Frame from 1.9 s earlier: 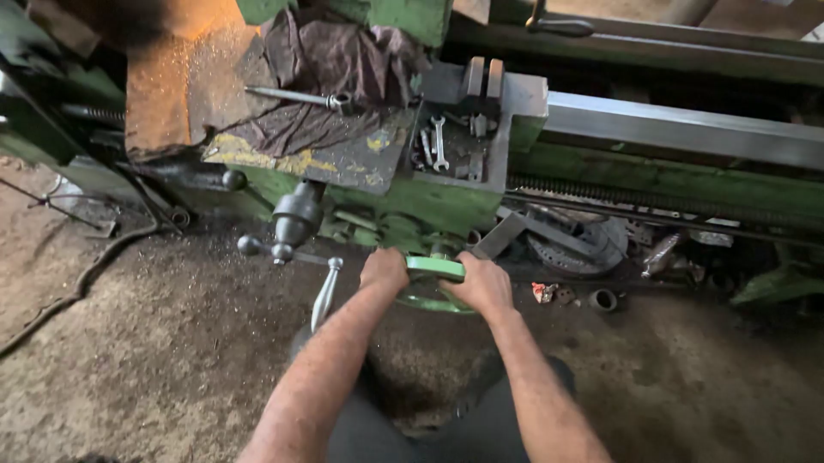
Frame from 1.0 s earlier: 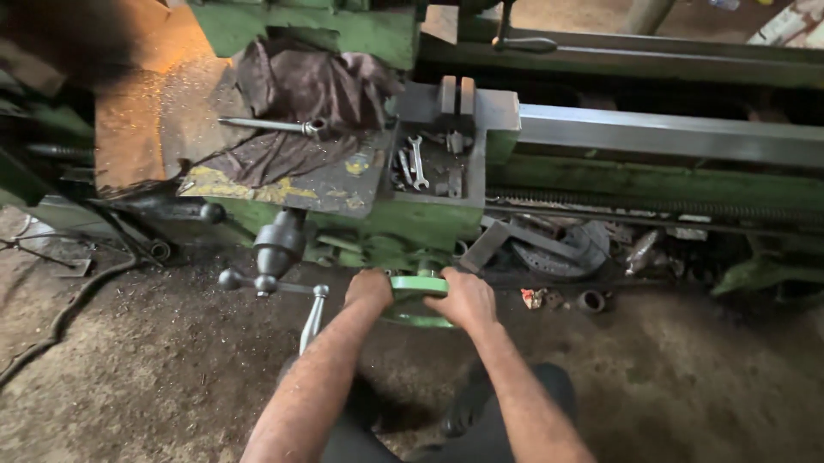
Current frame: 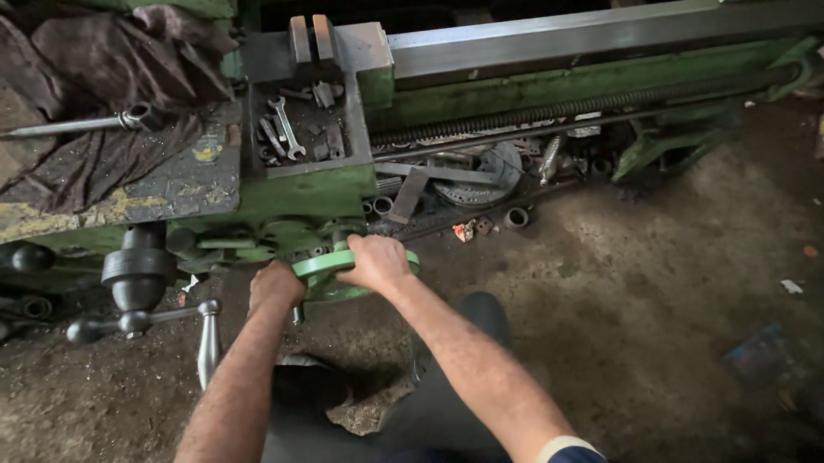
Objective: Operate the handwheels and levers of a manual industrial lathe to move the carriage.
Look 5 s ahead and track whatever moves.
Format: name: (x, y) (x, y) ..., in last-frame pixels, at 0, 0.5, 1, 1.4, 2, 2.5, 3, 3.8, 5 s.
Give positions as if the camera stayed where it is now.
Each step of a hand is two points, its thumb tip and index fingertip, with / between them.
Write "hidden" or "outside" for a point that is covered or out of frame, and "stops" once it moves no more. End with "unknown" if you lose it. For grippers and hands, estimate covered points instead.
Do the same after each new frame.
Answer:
left hand: (295, 279)/(286, 275) (297, 278)/(286, 276) (298, 283)/(288, 279) (301, 282)/(286, 279) (301, 282)/(286, 277) (293, 284)/(287, 281) (297, 285)/(277, 280) (294, 287)/(282, 278) (306, 290)/(295, 291)
right hand: (341, 277)/(355, 253) (338, 275)/(353, 250) (338, 276)/(353, 250) (337, 274)/(352, 247) (335, 276)/(349, 250) (326, 281)/(342, 257) (328, 279)/(343, 256) (325, 283)/(344, 257) (323, 293)/(342, 266)

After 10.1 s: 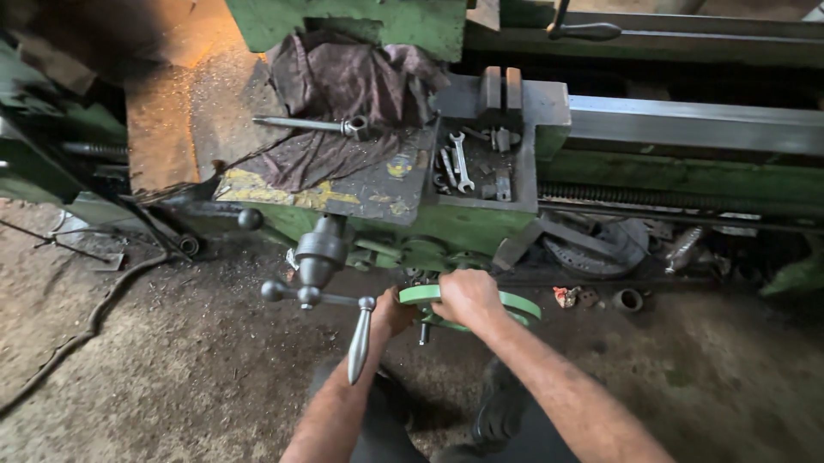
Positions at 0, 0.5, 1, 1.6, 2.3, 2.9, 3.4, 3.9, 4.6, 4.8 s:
right hand: (439, 304)/(452, 294) (439, 305)/(453, 296) (437, 305)/(451, 296) (437, 307)/(450, 299) (439, 305)/(449, 300) (438, 303)/(445, 299) (438, 303)/(442, 299) (437, 302)/(440, 300) stops

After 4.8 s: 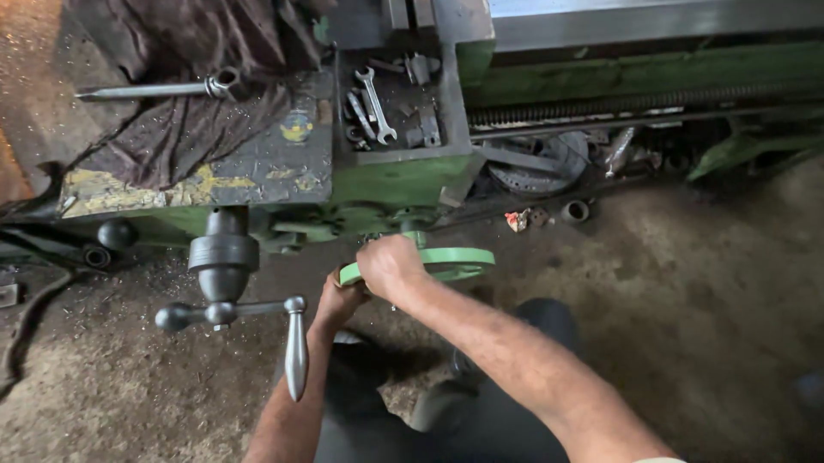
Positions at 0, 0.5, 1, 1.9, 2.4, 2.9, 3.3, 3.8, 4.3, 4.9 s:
green handwheel: (416, 266) (416, 267) (418, 266) (419, 271) (415, 272) (413, 285) (406, 288) (399, 284) stops
left hand: (368, 281)/(364, 270) (370, 278)/(368, 269) (371, 276)/(372, 269) (375, 282)/(373, 274) (361, 286)/(340, 258) (362, 284)/(355, 264) (356, 280)/(351, 266) (377, 275)/(346, 260) (378, 279)/(343, 278) (378, 279)/(349, 264)
right hand: (374, 269)/(375, 268) (373, 270)/(374, 269) (374, 275)/(377, 271) (371, 277)/(371, 275) (365, 271)/(365, 273) (369, 300)/(361, 272) (419, 279)/(417, 261) (416, 279)/(415, 264) (413, 278)/(413, 264) (403, 269)/(405, 258)

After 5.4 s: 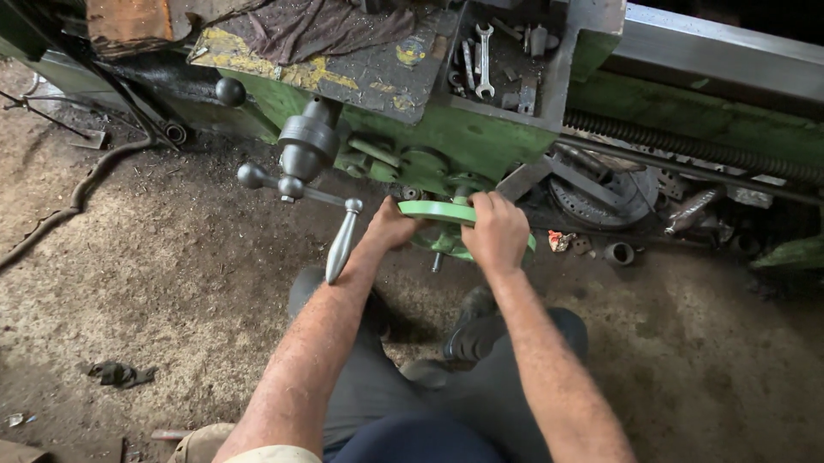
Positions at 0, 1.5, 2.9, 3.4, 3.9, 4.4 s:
left hand: (434, 220)/(416, 212) (428, 218)/(419, 213) (421, 218)/(404, 206) (421, 221)/(401, 205) (416, 220)/(401, 205) (414, 223)/(400, 205)

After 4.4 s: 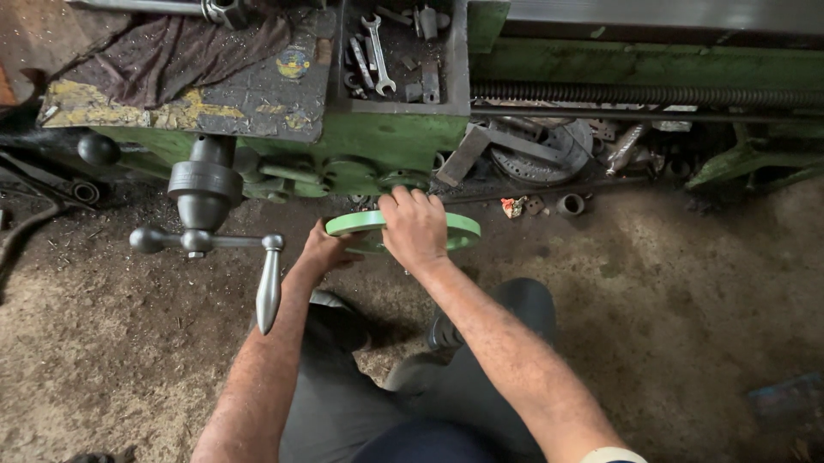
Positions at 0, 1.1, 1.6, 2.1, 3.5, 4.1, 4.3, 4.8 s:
green handwheel: (402, 231) (402, 233) (405, 234) (404, 236) (393, 250) (401, 247) (401, 247) (409, 244)
left hand: (355, 237)/(339, 221) (357, 236)/(344, 223) (352, 239)/(345, 223) (357, 242)/(348, 227) (354, 249)/(356, 236) (358, 249)/(361, 244) (355, 247)/(350, 236) (366, 252)/(336, 235)
right hand: (390, 216)/(389, 205) (390, 216)/(385, 208) (387, 217)/(383, 210) (384, 222)/(379, 215) (366, 245)/(371, 234) (370, 241)/(374, 237) (371, 239)/(375, 235) (379, 250)/(378, 246)

